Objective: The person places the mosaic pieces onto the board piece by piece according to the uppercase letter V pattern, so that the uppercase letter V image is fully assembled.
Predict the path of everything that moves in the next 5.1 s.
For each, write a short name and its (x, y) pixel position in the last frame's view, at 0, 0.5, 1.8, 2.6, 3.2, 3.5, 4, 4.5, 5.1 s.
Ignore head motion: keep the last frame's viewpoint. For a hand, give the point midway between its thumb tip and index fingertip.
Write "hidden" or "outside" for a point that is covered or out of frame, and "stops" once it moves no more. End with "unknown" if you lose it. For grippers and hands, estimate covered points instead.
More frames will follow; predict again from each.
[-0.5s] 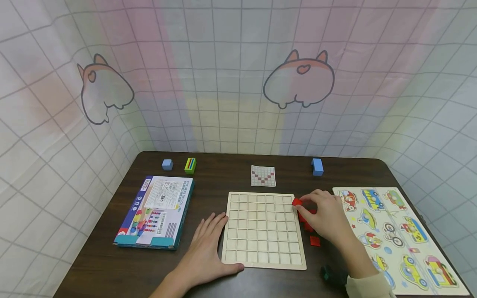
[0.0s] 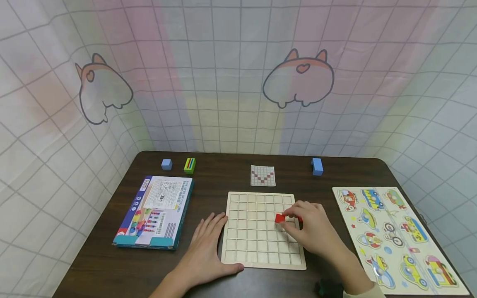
red square mosaic tile: (280, 219) (269, 236) (262, 245) stops
right hand: (279, 218) (269, 234) (262, 243) (268, 236) (294, 217) (306, 215) (314, 217) stops

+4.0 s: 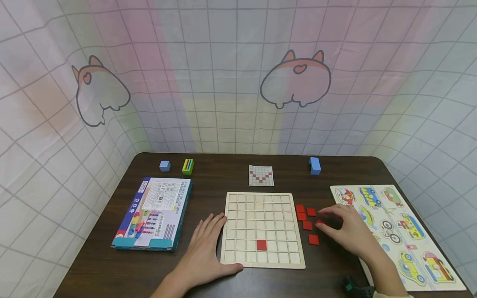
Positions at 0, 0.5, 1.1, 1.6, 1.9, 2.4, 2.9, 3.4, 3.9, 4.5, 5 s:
red square mosaic tile: (320, 223) (320, 224) (321, 221) (315, 220) (310, 220) (294, 222) (279, 227) (265, 233) (254, 234) stops
right hand: (313, 217) (314, 220) (314, 218) (309, 217) (305, 218) (288, 220) (275, 225) (261, 231) (251, 232) (249, 232) (252, 229)

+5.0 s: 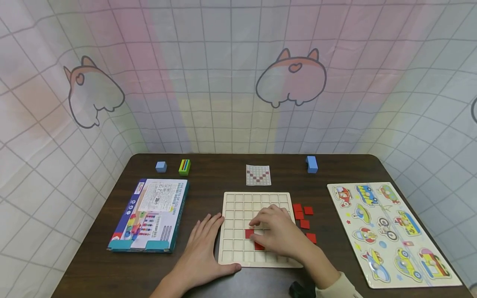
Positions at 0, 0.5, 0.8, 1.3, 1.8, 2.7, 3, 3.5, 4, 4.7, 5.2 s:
red square mosaic tile: (312, 238) (312, 238) (312, 238) (312, 238) (311, 239) (309, 235) (302, 235) (287, 235) (271, 234) (256, 236) (253, 234)
right hand: (250, 229) (268, 225) (282, 224) (300, 231) (303, 236) (302, 232) (296, 231) (282, 232) (267, 232) (253, 234) (249, 232)

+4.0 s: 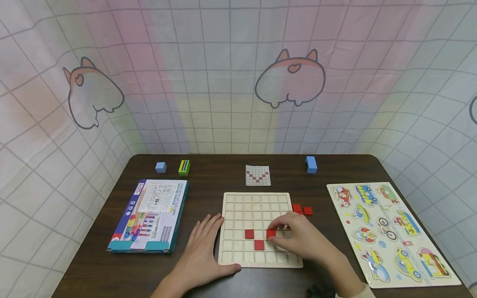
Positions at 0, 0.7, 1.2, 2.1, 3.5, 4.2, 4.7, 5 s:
red square mosaic tile: (271, 234) (256, 236) (252, 234) (241, 224) stops
right hand: (267, 232) (253, 235) (249, 233) (239, 223) (237, 221) (249, 217) (274, 207) (289, 203)

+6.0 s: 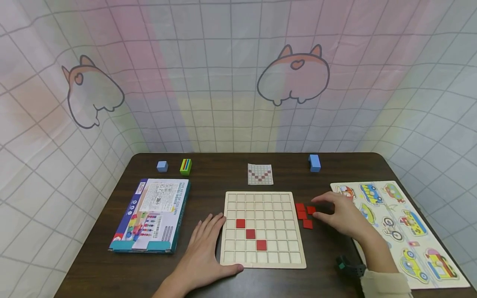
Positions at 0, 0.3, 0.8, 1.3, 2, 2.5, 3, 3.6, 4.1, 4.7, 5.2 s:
red square mosaic tile: (312, 210) (312, 210) (312, 210) (313, 210) (305, 206) (294, 207) (283, 208) (270, 209) (254, 209) (242, 214) (236, 214)
right hand: (308, 205) (306, 206) (306, 207) (307, 206) (300, 204) (290, 206) (279, 208) (267, 208) (252, 208) (240, 212) (235, 212)

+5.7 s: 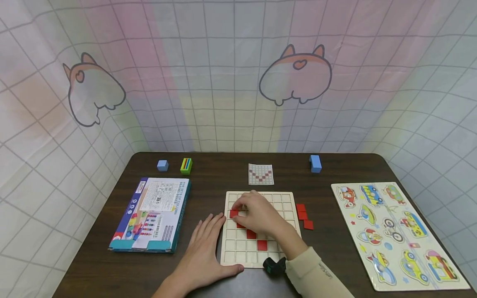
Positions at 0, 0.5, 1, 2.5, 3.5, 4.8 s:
right hand: (233, 212) (231, 212) (230, 212) (271, 214) (301, 218) (305, 221)

